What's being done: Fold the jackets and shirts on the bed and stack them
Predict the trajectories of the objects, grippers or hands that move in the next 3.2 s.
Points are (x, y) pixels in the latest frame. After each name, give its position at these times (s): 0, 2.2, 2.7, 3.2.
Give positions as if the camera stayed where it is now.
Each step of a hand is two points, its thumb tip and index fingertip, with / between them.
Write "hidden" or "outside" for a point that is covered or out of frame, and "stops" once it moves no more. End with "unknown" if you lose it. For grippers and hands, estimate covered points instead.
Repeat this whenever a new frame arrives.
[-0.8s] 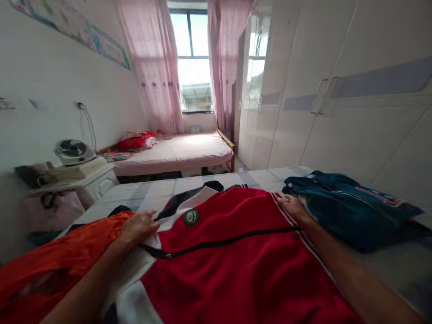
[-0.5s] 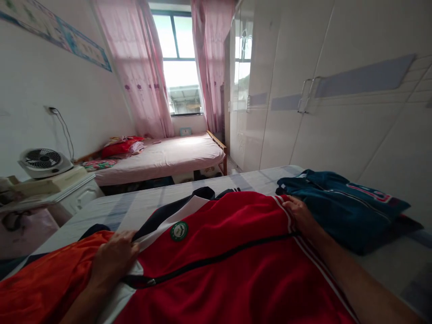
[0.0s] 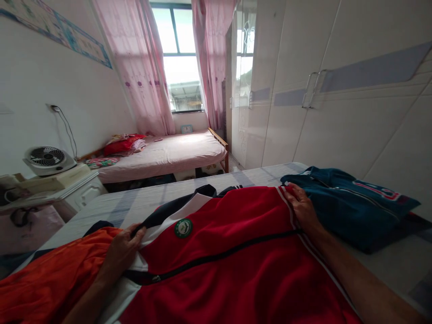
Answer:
red, white and navy track jacket: (219, 257) (211, 267) (213, 277) (221, 270)
left hand: (144, 229)/(147, 226) outside unknown
right hand: (285, 193)/(283, 187) (347, 265)/(345, 268) (375, 285)/(374, 289) (276, 195)/(274, 191)

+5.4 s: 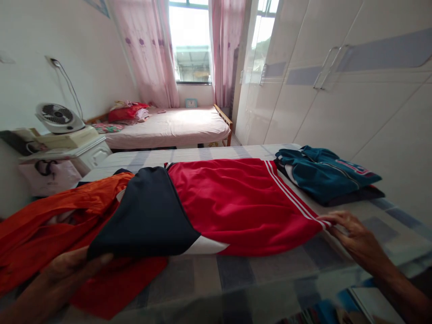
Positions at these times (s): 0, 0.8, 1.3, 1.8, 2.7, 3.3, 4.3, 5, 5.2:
red, white and navy track jacket: (213, 207) (215, 189) (215, 196) (215, 195) (209, 197) (206, 196) (209, 197) (214, 196) (218, 197)
right hand: (327, 227)/(321, 220) (302, 178)/(304, 170) (294, 192)/(290, 187) (220, 172)/(215, 173) (165, 146)/(165, 148) (212, 122)/(214, 119) (300, 193)/(297, 187) (265, 206)/(259, 193) (266, 204)/(262, 194)

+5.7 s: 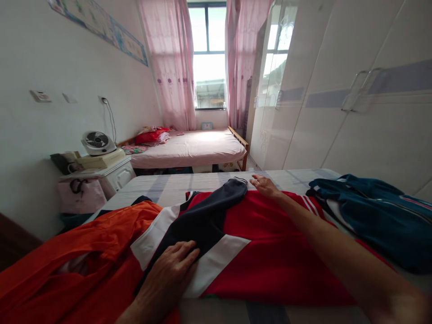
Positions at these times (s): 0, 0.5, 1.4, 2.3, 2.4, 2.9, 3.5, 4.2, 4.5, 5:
red, white and navy track jacket: (243, 243) (240, 243) (239, 243) (243, 245) (243, 245) (243, 245) (251, 252) (248, 254) (246, 253) (241, 250)
left hand: (193, 261)/(201, 251) (194, 268)/(212, 254) (186, 265)/(192, 261) (189, 225)/(193, 220) (193, 205)/(194, 199) (202, 196)/(202, 195) (185, 235)/(191, 237) (197, 222)/(194, 216) (196, 217)/(191, 212) (198, 216)/(190, 204)
right hand: (251, 180)/(251, 177) (238, 184)/(236, 179) (374, 278)/(349, 266) (336, 222)/(329, 212) (318, 206)/(310, 197) (294, 197)/(289, 196) (342, 232)/(327, 229) (214, 206)/(213, 204) (223, 178)/(222, 179) (266, 179)/(265, 177)

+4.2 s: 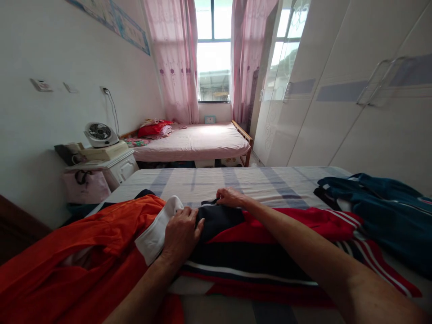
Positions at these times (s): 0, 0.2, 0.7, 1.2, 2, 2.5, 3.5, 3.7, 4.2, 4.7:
red, white and navy track jacket: (253, 252) (251, 251) (247, 248) (246, 247) (246, 235) (245, 232) (251, 234) (247, 238) (245, 245) (239, 242)
left hand: (201, 218)/(198, 212) (201, 214)/(195, 207) (203, 212)/(194, 200) (212, 197)/(208, 199) (204, 155)/(203, 157) (208, 187)/(201, 189) (207, 166)/(206, 163) (193, 180)/(193, 177) (194, 204)/(193, 199) (195, 211)/(192, 215)
right hand: (219, 202)/(218, 199) (228, 174)/(227, 174) (274, 176)/(273, 174) (308, 252)/(292, 230) (296, 185)/(290, 182) unknown

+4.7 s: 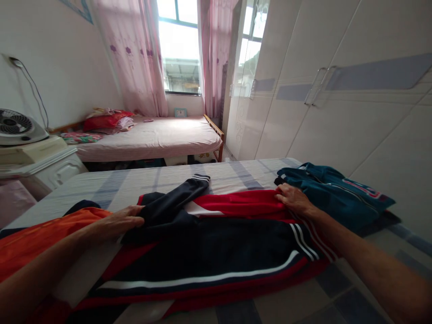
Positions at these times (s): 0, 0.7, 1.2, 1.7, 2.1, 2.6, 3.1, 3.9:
red, white and navy track jacket: (206, 245) (214, 248) (215, 254) (204, 257) (204, 247) (209, 248) (212, 247) (206, 246)
right hand: (275, 196)/(276, 198) (198, 181)/(201, 178) unknown

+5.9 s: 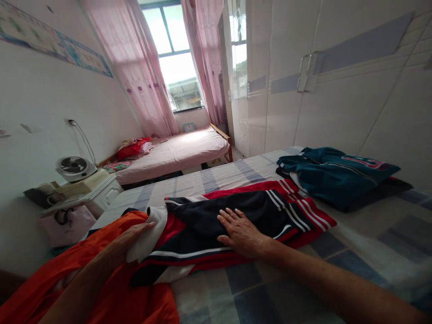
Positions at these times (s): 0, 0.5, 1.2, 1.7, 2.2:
red, white and navy track jacket: (223, 229) (223, 226) (267, 221) (268, 219) (264, 229)
left hand: (155, 221)/(157, 231) (172, 203)/(174, 207) (240, 182)/(229, 183) (235, 187)/(233, 191) (226, 197)/(225, 194)
right hand: (218, 236)/(217, 215) (234, 237)/(233, 217) (330, 253)/(322, 238) (318, 210)/(317, 210) (306, 208)/(296, 202)

